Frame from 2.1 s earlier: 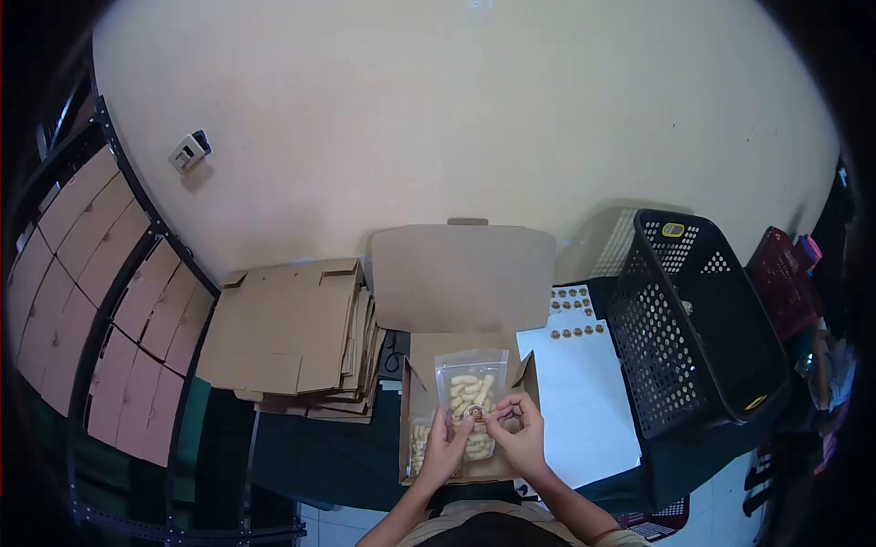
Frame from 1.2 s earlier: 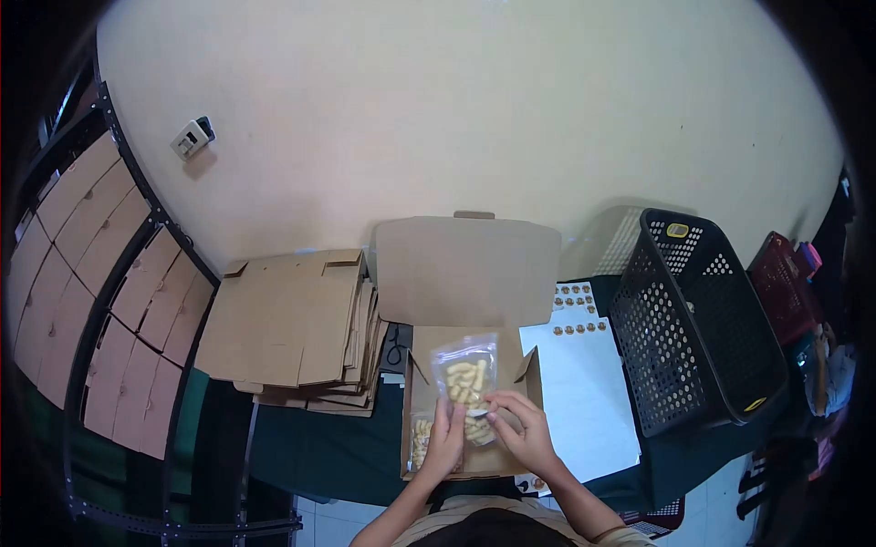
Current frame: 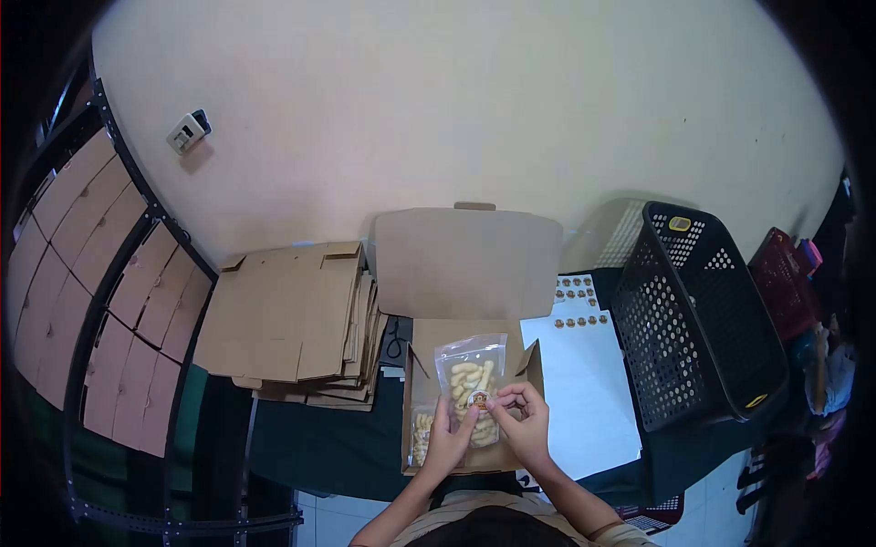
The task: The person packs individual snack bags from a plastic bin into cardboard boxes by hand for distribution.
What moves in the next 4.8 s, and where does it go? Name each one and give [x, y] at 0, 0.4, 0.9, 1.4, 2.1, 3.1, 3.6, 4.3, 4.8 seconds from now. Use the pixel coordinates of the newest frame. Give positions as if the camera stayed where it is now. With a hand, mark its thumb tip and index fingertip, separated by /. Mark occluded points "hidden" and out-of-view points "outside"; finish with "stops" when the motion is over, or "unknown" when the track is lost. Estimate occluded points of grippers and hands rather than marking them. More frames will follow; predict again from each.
left hand: [477, 409]/[464, 389] [473, 407]/[465, 389] [465, 403]/[462, 390] [466, 404]/[464, 389] [469, 410]/[464, 392] [466, 413]/[470, 402] stops
right hand: [490, 405]/[500, 396] [489, 405]/[500, 395] [503, 396]/[511, 388] [486, 406]/[500, 381] [480, 411]/[486, 394] [486, 411]/[484, 405] stops

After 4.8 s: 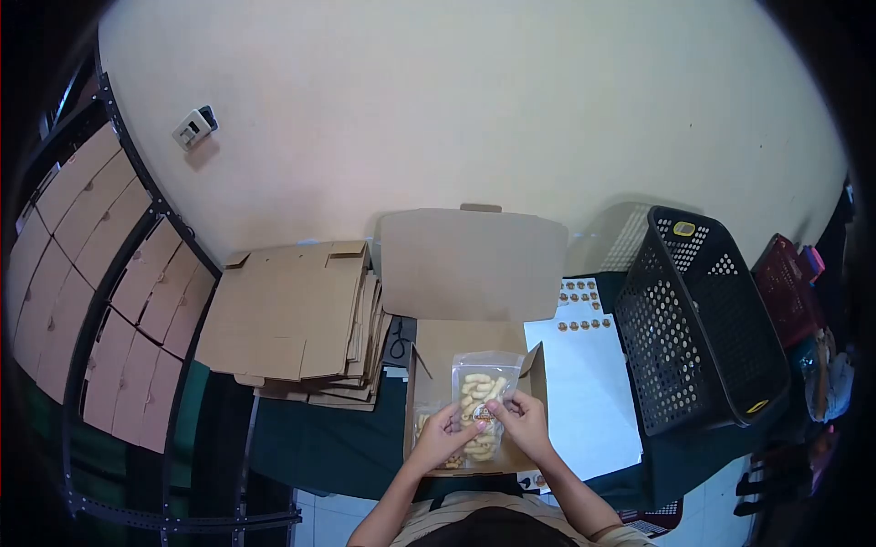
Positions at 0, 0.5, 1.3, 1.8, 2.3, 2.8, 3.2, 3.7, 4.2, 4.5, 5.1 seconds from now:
clear zip bag of pale snacks: [482, 405] [481, 404] [484, 405] [477, 414] [471, 421] [456, 417] [463, 414] [473, 416] [463, 426] [455, 421] [470, 402]
small round logo sticker: [485, 413] [484, 411] [482, 412] [478, 421] [467, 435] [446, 431] [458, 422] hidden hidden hidden hidden
left hand: [482, 426]/[481, 405] [478, 412]/[480, 402] [474, 414]/[470, 393] [441, 390]/[443, 387] [463, 406]/[462, 401] [433, 392]/[431, 389] [442, 391]/[439, 386] [463, 406]/[465, 397] [457, 402]/[457, 400] [436, 392]/[436, 392] [489, 423]/[447, 375]
right hand: [490, 403]/[491, 405] [486, 420]/[490, 405] [486, 414]/[495, 405] [485, 424]/[492, 407] [480, 408]/[485, 403] [485, 409]/[491, 404] [499, 403]/[504, 401] [479, 419]/[482, 403] [478, 419]/[486, 415] [482, 420]/[487, 415] [503, 403]/[503, 401]

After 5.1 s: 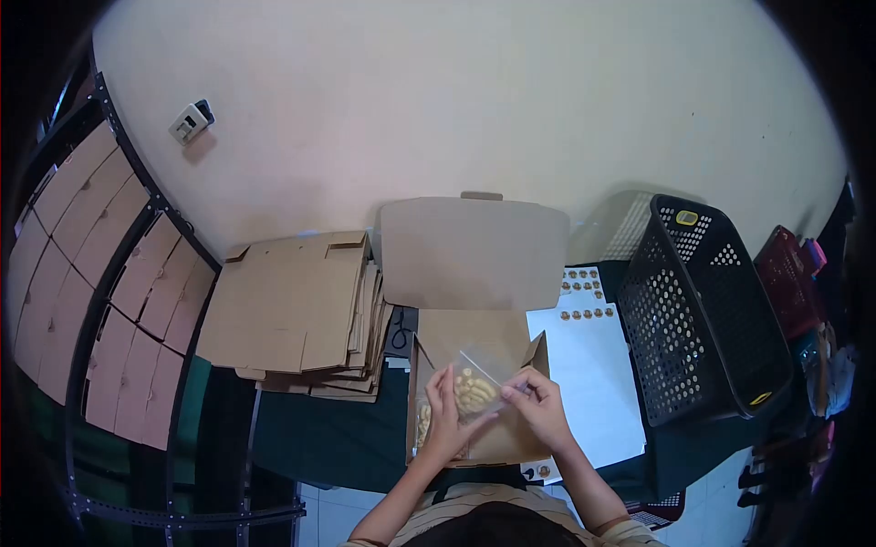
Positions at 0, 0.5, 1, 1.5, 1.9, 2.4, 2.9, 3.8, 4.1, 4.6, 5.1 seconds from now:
clear zip bag of pale snacks: [472, 392] [462, 388] [481, 428] [478, 429] [482, 429] [489, 432] stops
clear zip bag of pale snacks: hidden hidden hidden hidden hidden hidden [742, 355] [661, 380] [703, 357] [746, 345] [618, 362]
small round logo sticker: hidden [469, 401] [484, 427] hidden hidden hidden hidden hidden hidden hidden hidden
left hand: [493, 414]/[449, 365] [455, 405]/[457, 385] [423, 399]/[409, 377] [423, 402]/[410, 382] [433, 407]/[424, 390] [560, 387]/[556, 376] [733, 370]/[736, 341] [732, 387]/[730, 375] [733, 387]/[731, 373] [714, 379]/[711, 347] [642, 376]/[629, 375]
right hand: [507, 392]/[507, 391] [479, 417]/[474, 398] [484, 440]/[494, 437] [480, 446]/[483, 422] [485, 445]/[491, 420] [728, 376]/[730, 364] [759, 386]/[761, 380] [675, 413]/[667, 413] [711, 351]/[706, 351] [768, 375]/[762, 356] [650, 403]/[644, 383]

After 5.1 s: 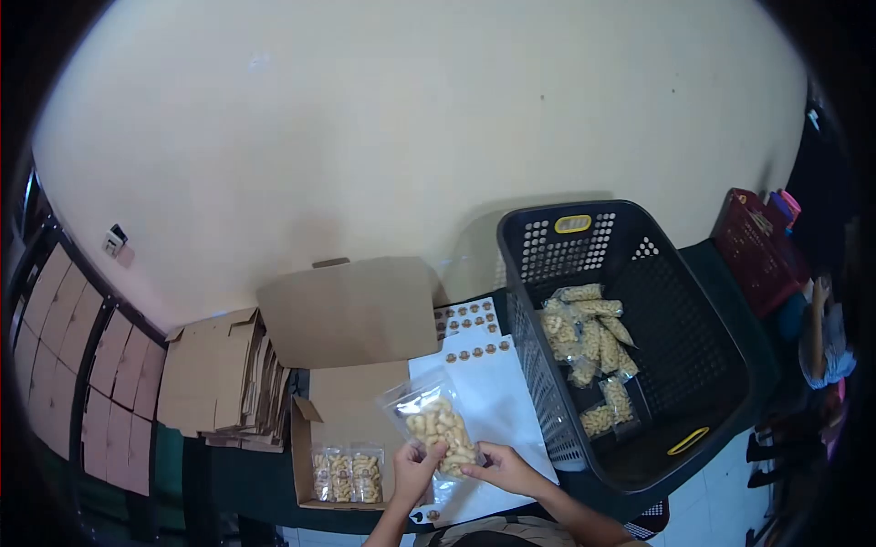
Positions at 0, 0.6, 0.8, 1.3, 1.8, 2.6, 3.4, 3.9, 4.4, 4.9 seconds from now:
clear zip bag of pale snacks: [434, 425] [375, 420] [354, 423] [332, 440] [344, 444] [342, 447] [339, 447] [333, 431] [320, 440] [309, 442]
small round logo sticker: [450, 357] [450, 357] [450, 357] [450, 357] [450, 357] [450, 357] [438, 359] [329, 441] [299, 455] [294, 454]
left hand: [443, 446]/[438, 442] [375, 431]/[376, 429] [355, 433]/[353, 429] [333, 448]/[330, 444] [344, 455]/[340, 447] [341, 457]/[335, 449] [334, 459]/[326, 451] [317, 441]/[322, 431] [304, 454]/[309, 440] [297, 456]/[299, 442]
right hand: [462, 474]/[466, 449] [435, 417]/[434, 423] [450, 389]/[453, 384] [450, 368]/[455, 357] [453, 364]/[453, 356] [449, 369]/[450, 358] [442, 358]/[440, 358] [335, 440]/[335, 429] [304, 455]/[309, 440] [297, 455]/[303, 440]

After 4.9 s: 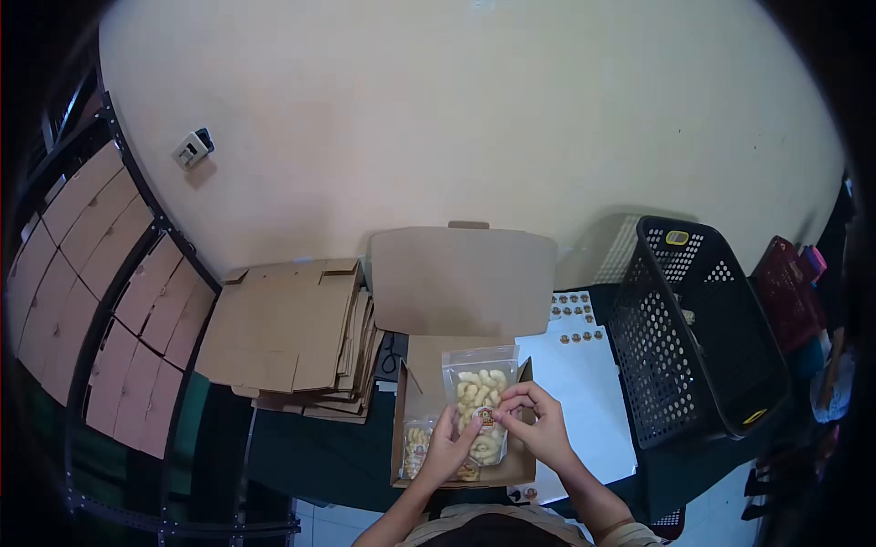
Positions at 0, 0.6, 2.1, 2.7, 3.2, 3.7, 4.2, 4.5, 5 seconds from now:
clear zip bag of pale snacks: [482, 405] [485, 408] [494, 415] [480, 411] [483, 412] [490, 417] [488, 422] stops
small round logo sticker: [486, 416] [489, 419] [493, 428] [480, 422] [486, 423] [490, 427] [491, 433] [494, 437] [486, 435]
left hand: [479, 420]/[475, 404] [480, 423]/[478, 408] [492, 436]/[489, 418] [473, 419]/[475, 412] [480, 430]/[478, 411] [482, 437]/[477, 420] [480, 435]/[482, 421] [488, 440]/[485, 425] [480, 434]/[478, 421]
right hand: [497, 415]/[505, 397] [496, 425]/[500, 411] [500, 422]/[502, 411] [491, 427]/[494, 414] [492, 436]/[494, 412] [495, 434]/[497, 411] [498, 435]/[496, 419] [500, 431]/[500, 411] [491, 438]/[493, 417]

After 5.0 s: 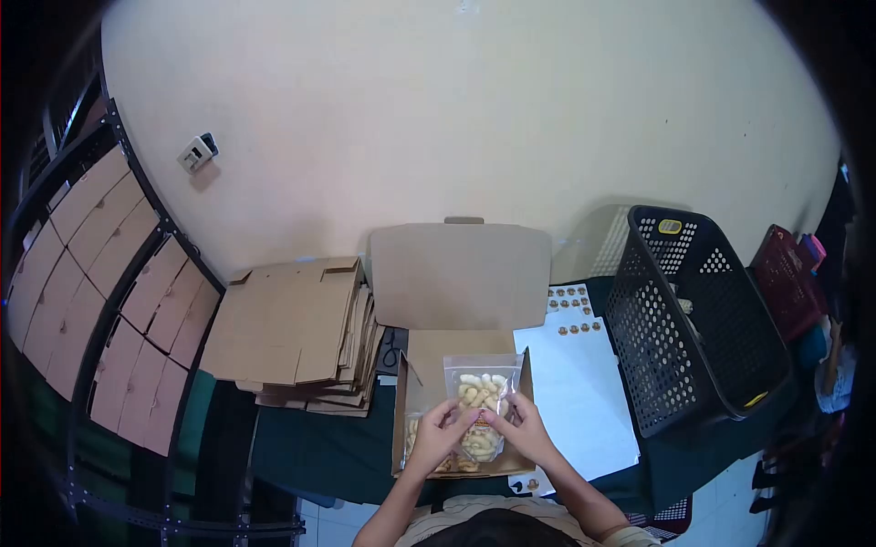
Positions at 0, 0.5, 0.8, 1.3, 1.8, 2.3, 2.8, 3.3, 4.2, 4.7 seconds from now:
clear zip bag of pale snacks: [482, 406] [482, 406] [481, 409] [463, 417] [461, 424] [454, 430] [469, 422] [452, 425] [453, 427] [483, 412]
small round logo sticker: [482, 416] [482, 417] [482, 420] [472, 425] [461, 430] [449, 442] hidden hidden [466, 431] [488, 418]
left hand: [476, 414]/[474, 404] [474, 416]/[471, 405] [476, 420]/[476, 411] [450, 402]/[450, 398] [445, 405]/[447, 403] [438, 400]/[434, 397] [457, 419]/[458, 412] [451, 414]/[453, 418] [433, 383]/[451, 386] [481, 413]/[483, 401]
right hand: [486, 418]/[488, 398] [483, 418]/[488, 395] [488, 412]/[490, 395] [490, 412]/[504, 383] [480, 414]/[488, 409] [486, 419]/[488, 419] [477, 431]/[488, 406] [462, 423]/[472, 416] [471, 446]/[463, 422] [488, 435]/[485, 416]

